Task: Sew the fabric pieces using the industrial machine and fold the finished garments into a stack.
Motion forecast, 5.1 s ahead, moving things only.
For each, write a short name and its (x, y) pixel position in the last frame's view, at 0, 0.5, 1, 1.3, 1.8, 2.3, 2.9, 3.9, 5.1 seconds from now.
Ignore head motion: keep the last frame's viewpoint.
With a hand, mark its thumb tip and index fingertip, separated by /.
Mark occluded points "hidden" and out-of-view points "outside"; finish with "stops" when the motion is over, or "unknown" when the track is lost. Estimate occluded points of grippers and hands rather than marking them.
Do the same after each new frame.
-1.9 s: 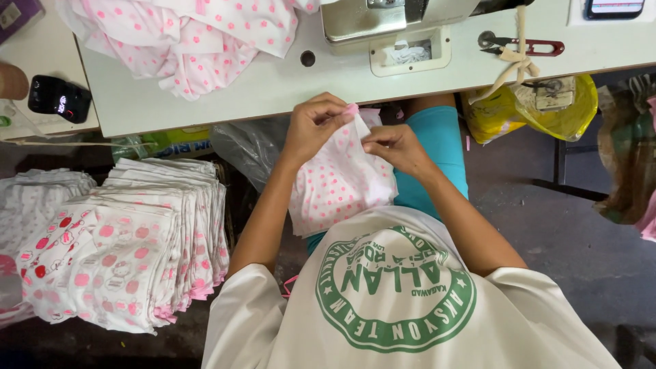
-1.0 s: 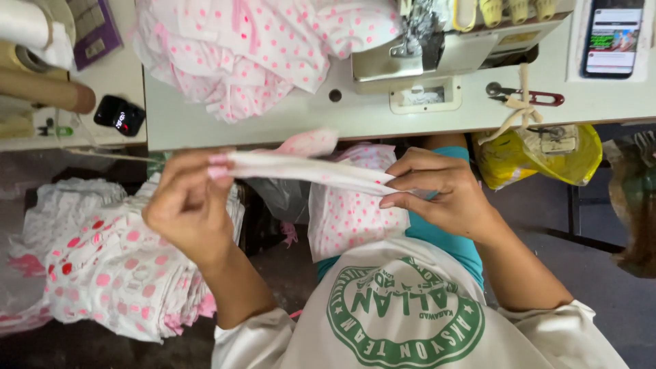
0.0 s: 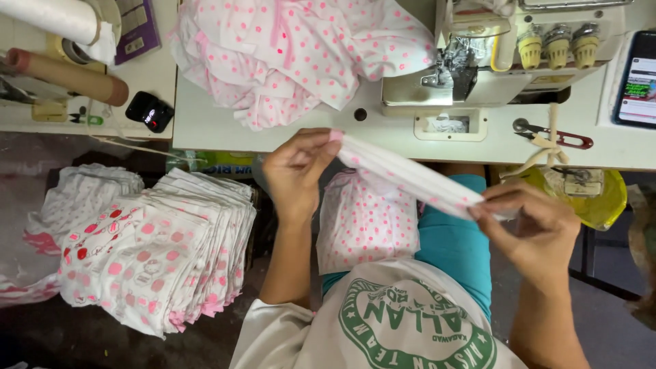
pink-dotted white garment: (395, 178) (406, 144) (421, 138) (407, 126) (374, 109) (363, 97) (378, 44) hidden hidden
left hand: (335, 143)/(331, 138) (423, 83)/(418, 76) (447, 107)/(446, 88) (409, 73)/(414, 64) (315, 109)/(302, 83) (421, 83)/(414, 51) (404, 16)/outside unknown
right hand: (474, 213)/(481, 212) (444, 171)/(464, 158) (454, 129)/(454, 129) (427, 146)/(432, 144) (425, 131)/(429, 143) (430, 143)/(426, 150) (444, 95)/(453, 128) (474, 182)/(474, 204) (416, 174)/(420, 169)

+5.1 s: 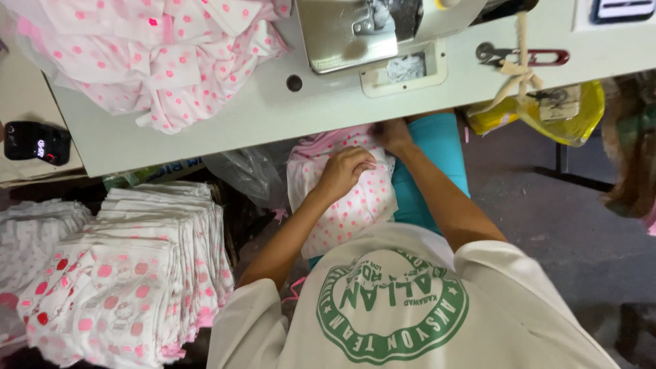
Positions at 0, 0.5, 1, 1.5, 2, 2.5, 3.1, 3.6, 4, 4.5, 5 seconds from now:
pink-dotted white garment: (346, 184) (349, 170) (344, 169) (349, 173) (340, 162) (302, 142) (336, 140) (346, 149) (351, 97) (351, 76) (332, 59)
left hand: (374, 168)/(375, 166) (373, 143)/(373, 141) (356, 130)/(354, 125) (367, 131)/(371, 128) (327, 139)/(331, 136) (207, 108)/(200, 106) (246, 120)/(246, 119) (266, 128)/(259, 125) (349, 1)/outside (382, 34)/(374, 9) outside
right hand: (372, 131)/(376, 123) (371, 136)/(370, 132) (364, 136)/(370, 132) (439, 114)/(440, 103) (354, 172)/(353, 167) (406, 186)/(403, 172) (437, 151)/(439, 151) (440, 172)/(451, 167) (401, 108)/(418, 87) (402, 61)/(400, 64) (363, 40)/(377, 65)

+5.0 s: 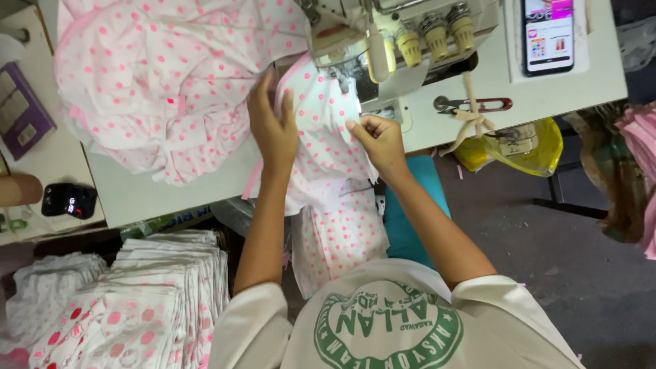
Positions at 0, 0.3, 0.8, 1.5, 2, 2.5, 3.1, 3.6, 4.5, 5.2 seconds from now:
pink-dotted white garment: (323, 138) (295, 127) (274, 124) (277, 122) (285, 110) (278, 125) (266, 88) (279, 74) (246, 66) (246, 66)
left hand: (291, 95)/(274, 77) (244, 140)/(215, 113) (335, 116)/(322, 89) (340, 114)/(322, 87) (326, 111)/(323, 97) (341, 114)/(329, 92) (316, 46)/(299, 11) (263, 58)/(231, 48) (351, 187)/(355, 186) (360, 223)/(365, 214)
right hand: (349, 122)/(363, 141) (361, 142)/(373, 156) (549, 21)/outside (464, 78)/(473, 62) (354, 123)/(361, 121) (363, 165)/(365, 168) (356, 107)/(361, 127) (400, 141)/(410, 169) (398, 210)/(395, 212) (368, 171)/(366, 169)

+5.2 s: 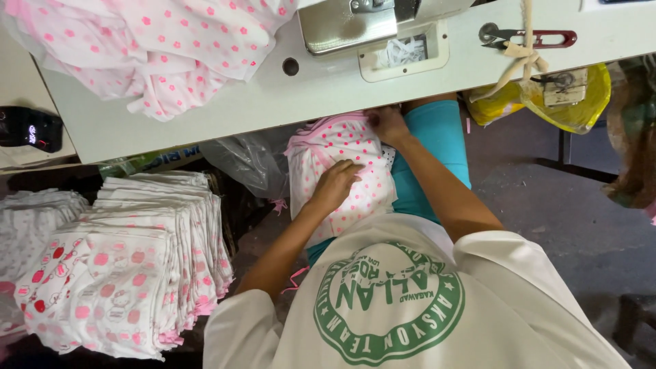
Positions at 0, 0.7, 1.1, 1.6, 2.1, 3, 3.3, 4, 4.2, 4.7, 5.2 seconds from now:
pink-dotted white garment: (343, 172) (346, 173) (342, 171) (341, 168) (341, 165) (328, 143) (326, 145) (294, 153) (317, 124) (365, 113) (349, 92)
left hand: (359, 177)/(365, 169) (355, 137)/(350, 134) (347, 142)/(344, 138) (351, 140)/(353, 135) (357, 138)/(357, 133) (317, 148)/(319, 149) (318, 145)/(316, 145) (173, 208)/(176, 190) (214, 138)/(211, 134) (267, 122)/(255, 113) outside
right hand: (369, 121)/(368, 118) (364, 133)/(361, 124) (436, 98)/(438, 89) outside (442, 89)/(449, 80) (347, 164)/(362, 142) (351, 161)/(360, 143) (401, 196)/(398, 195) (408, 149)/(407, 155) (438, 145)/(448, 141) (410, 105)/(429, 74)

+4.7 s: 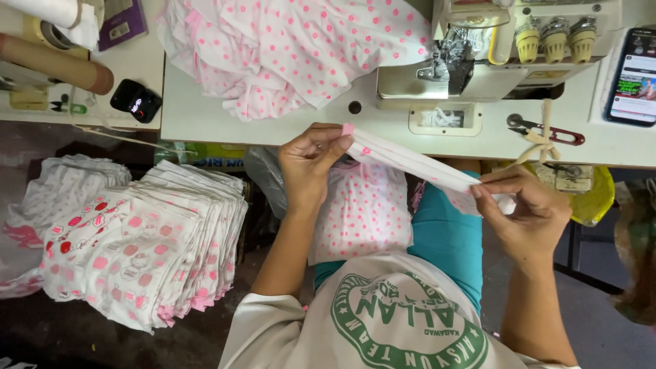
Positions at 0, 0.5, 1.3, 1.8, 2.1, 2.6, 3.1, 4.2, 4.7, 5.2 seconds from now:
pink-dotted white garment: (405, 169) (439, 132) (464, 82) (426, 70) (396, 49) (408, 26) (378, 37) (366, 94) stops
left hand: (349, 141)/(343, 132) (425, 79)/(419, 73) (411, 80)/(419, 65) (344, 121)/(335, 97) (409, 103)/(402, 69) (412, 39)/(405, 8) (357, 18)/outside (395, 198)/(399, 200) (395, 223)/(395, 220) (397, 210)/(397, 209)
right hand: (473, 193)/(481, 191) (447, 169)/(467, 149) (433, 133)/(435, 131) (418, 123)/(419, 132) (413, 150)/(411, 152) (434, 96)/(438, 113) (468, 129)/(476, 160) (430, 218)/(434, 224) (405, 182)/(410, 180) (401, 187)/(403, 184)

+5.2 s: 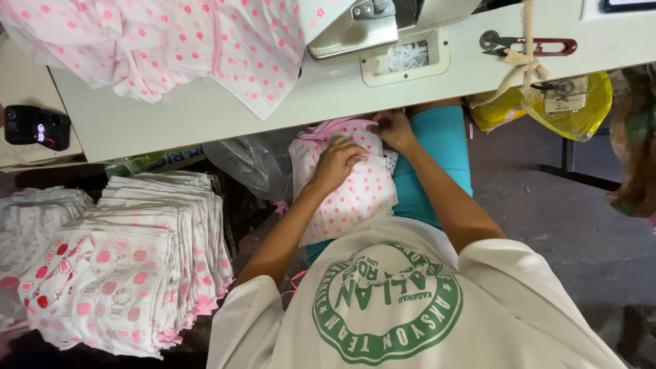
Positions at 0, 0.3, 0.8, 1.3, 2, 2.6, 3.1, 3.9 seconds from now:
pink-dotted white garment: (343, 176) (347, 181) (326, 173) (254, 191) (320, 148) (330, 83) (328, 71) (331, 61)
left hand: (366, 157)/(367, 156) (363, 146)/(358, 141) (316, 124)/(317, 120) (152, 200)/(149, 192) (227, 128)/(216, 122) outside (375, 38)/(377, 25) outside
right hand: (369, 128)/(371, 123) (365, 142)/(368, 134) (356, 154)/(357, 162) (348, 188)/(353, 178) (422, 151)/(429, 148) (391, 97)/(409, 72) (387, 75)/(389, 75) (375, 63)/(382, 77)

